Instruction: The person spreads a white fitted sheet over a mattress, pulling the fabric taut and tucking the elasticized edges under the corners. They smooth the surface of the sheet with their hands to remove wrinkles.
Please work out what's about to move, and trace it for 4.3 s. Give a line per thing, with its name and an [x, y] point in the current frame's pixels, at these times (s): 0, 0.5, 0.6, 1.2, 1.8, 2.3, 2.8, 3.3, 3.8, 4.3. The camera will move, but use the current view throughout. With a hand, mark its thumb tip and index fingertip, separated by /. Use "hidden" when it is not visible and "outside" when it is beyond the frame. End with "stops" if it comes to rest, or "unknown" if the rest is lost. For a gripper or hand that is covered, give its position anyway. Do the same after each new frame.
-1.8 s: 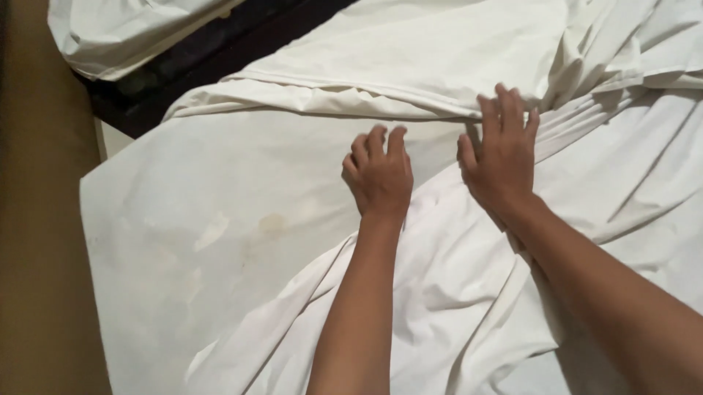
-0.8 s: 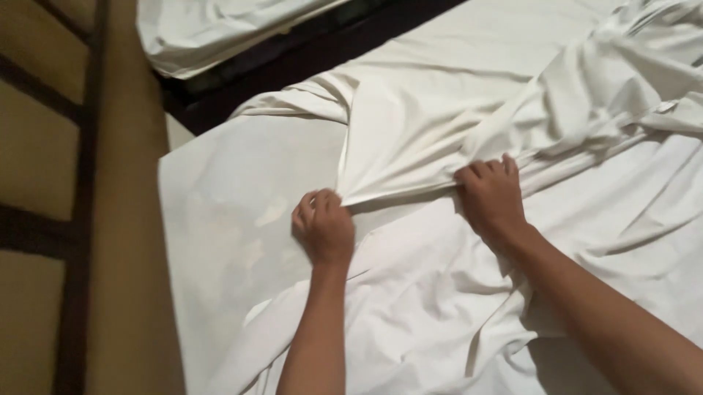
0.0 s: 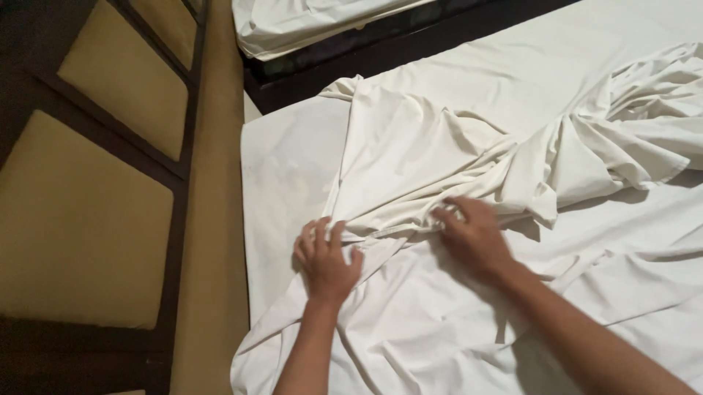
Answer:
white bed sheet: [516, 187] [542, 190] [539, 184] [515, 196] [540, 193] [540, 193] [540, 193] [540, 193] [540, 193] [545, 202]
left hand: [353, 249]/[342, 224] [433, 223]/[428, 219] [420, 221]/[415, 217] [348, 242]/[344, 234] [404, 309]/[379, 271] [421, 356]/[394, 308] [421, 351]/[395, 305] [419, 350]/[395, 303] [403, 333]/[397, 320] [394, 339]/[392, 331]
right hand: [436, 233]/[434, 213] [542, 216]/[540, 195] [525, 215]/[521, 195] [434, 249]/[427, 226] [464, 301]/[467, 262] [474, 339]/[479, 296] [474, 342]/[479, 300] [474, 340]/[479, 299] [478, 336]/[487, 306] [498, 336]/[501, 332]

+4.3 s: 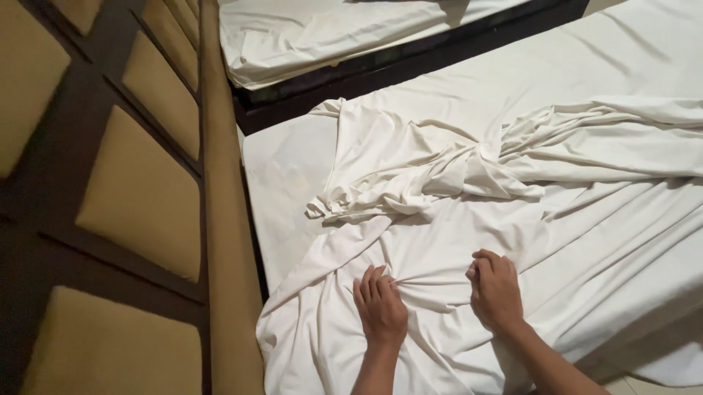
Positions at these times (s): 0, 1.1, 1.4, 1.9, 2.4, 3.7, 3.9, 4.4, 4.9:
white bed sheet: [492, 181] [496, 188] [496, 189] [493, 188] [552, 153] stops
left hand: [394, 285]/[391, 280] [381, 322]/[379, 321] [389, 328]/[382, 314] [394, 328]/[385, 306] [394, 328]/[386, 303] [493, 261]/[473, 229] [524, 224]/[506, 200] [589, 188]/[568, 160] [619, 221]/[589, 185]
right hand: [471, 270]/[473, 268] [470, 313]/[469, 309] [471, 316]/[470, 311] [468, 316]/[470, 312] [468, 317]/[471, 310] [595, 245]/[601, 224] [605, 212]/[611, 191] [693, 176]/[697, 146] outside

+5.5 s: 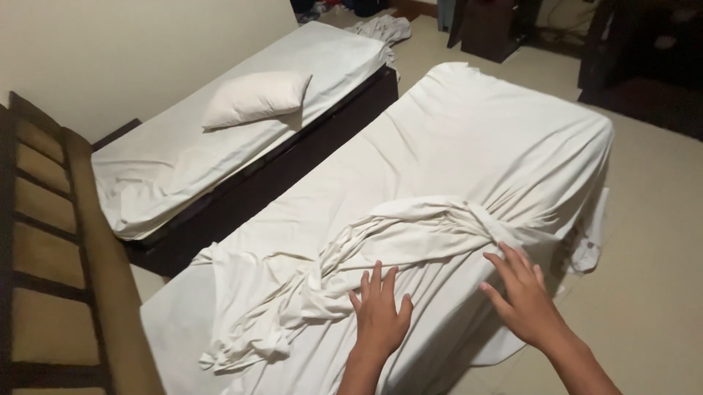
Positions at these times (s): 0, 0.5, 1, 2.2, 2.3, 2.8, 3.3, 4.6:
left hand: [406, 299]/[393, 269] [503, 256]/[486, 227] [516, 204]/[500, 180] [681, 103]/[664, 80] [695, 100]/[677, 77] outside/[687, 54] [686, 19]/[669, 5] outside
right hand: [483, 286]/[486, 255] [585, 249]/[585, 218] [585, 191]/[583, 166] outside outside outside outside outside

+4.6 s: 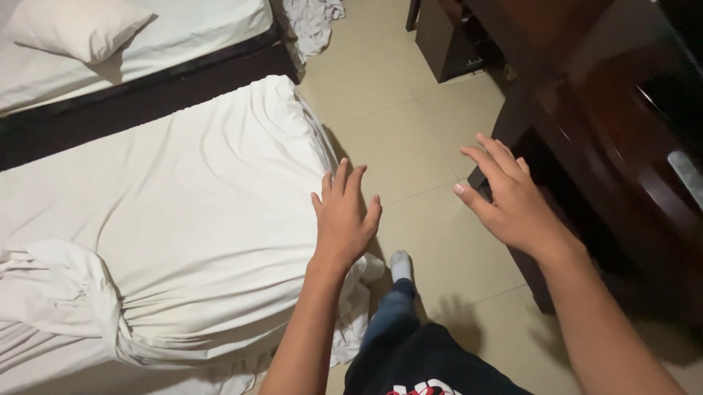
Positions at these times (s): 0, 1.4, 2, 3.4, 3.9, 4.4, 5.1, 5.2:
left hand: [376, 202]/[361, 168] [384, 51]/[359, 30] [353, 22]/[329, 7] outside outside outside outside outside
right hand: [457, 190]/[464, 150] outside outside outside outside outside outside outside

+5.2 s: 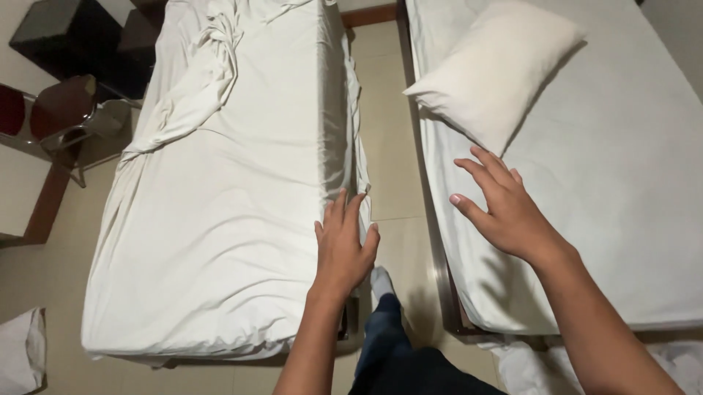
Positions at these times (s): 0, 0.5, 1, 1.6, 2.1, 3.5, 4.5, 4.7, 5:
left hand: [373, 228]/[359, 196] [341, 134]/[325, 104] [310, 81]/[298, 56] [320, 12]/outside outside outside outside outside outside
right hand: [455, 198]/[459, 163] [400, 98]/[402, 69] [361, 40]/[363, 15] outside outside outside outside outside outside

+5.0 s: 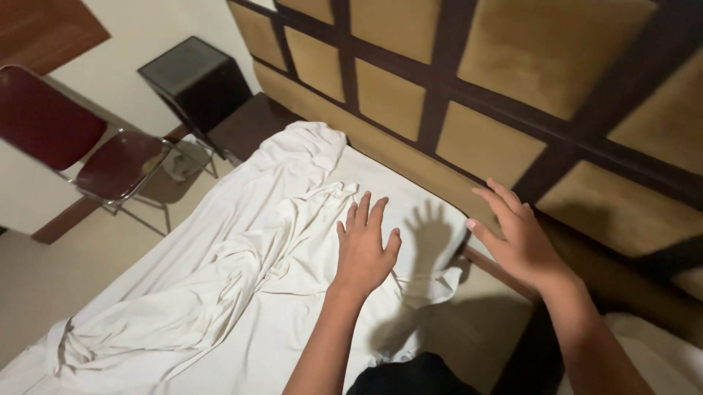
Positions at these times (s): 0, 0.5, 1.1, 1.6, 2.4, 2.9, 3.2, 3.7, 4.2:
left hand: [395, 233]/[383, 200] [357, 232]/[339, 202] [372, 235]/[342, 213] [405, 255]/[372, 237] [416, 301]/[381, 285] [418, 330]/[387, 317] [443, 348]/[416, 334] outside/[461, 386] outside
right hand: [471, 223]/[476, 191] [424, 203]/[423, 175] [427, 187]/[414, 160] [450, 202]/[430, 177] [446, 248]/[422, 226] [437, 278]/[416, 256] [458, 305]/[438, 283] [500, 355]/[477, 330] [520, 377]/[494, 348]

